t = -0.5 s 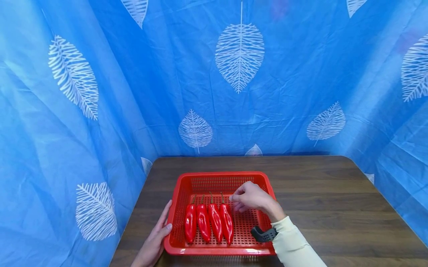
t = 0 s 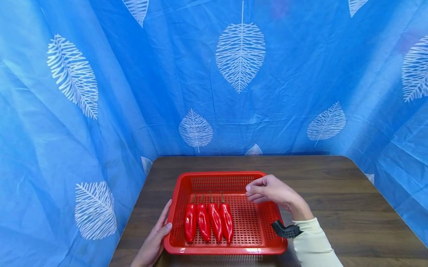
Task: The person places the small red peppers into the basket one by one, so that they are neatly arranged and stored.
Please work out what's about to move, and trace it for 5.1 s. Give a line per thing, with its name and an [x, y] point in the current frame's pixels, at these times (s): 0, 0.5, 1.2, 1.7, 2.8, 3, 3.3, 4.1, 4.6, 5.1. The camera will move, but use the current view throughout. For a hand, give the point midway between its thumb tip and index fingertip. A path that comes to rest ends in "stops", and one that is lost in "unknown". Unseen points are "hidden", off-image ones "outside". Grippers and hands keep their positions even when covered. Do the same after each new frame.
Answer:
small red pepper: hidden hidden hidden hidden hidden hidden hidden [289, 208] [288, 201] [265, 198]
right hand: [247, 192] [274, 184] [292, 196] [288, 201] [276, 203] [276, 204] [275, 204] [293, 198] [293, 189] [267, 188]

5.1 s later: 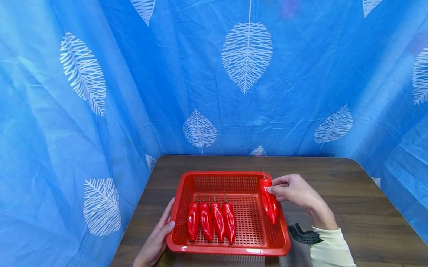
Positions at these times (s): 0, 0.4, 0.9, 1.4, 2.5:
small red pepper: [269, 199] [250, 204] [240, 212] [241, 217] hidden
right hand: [271, 189] [251, 194] [241, 204] [243, 209] unknown

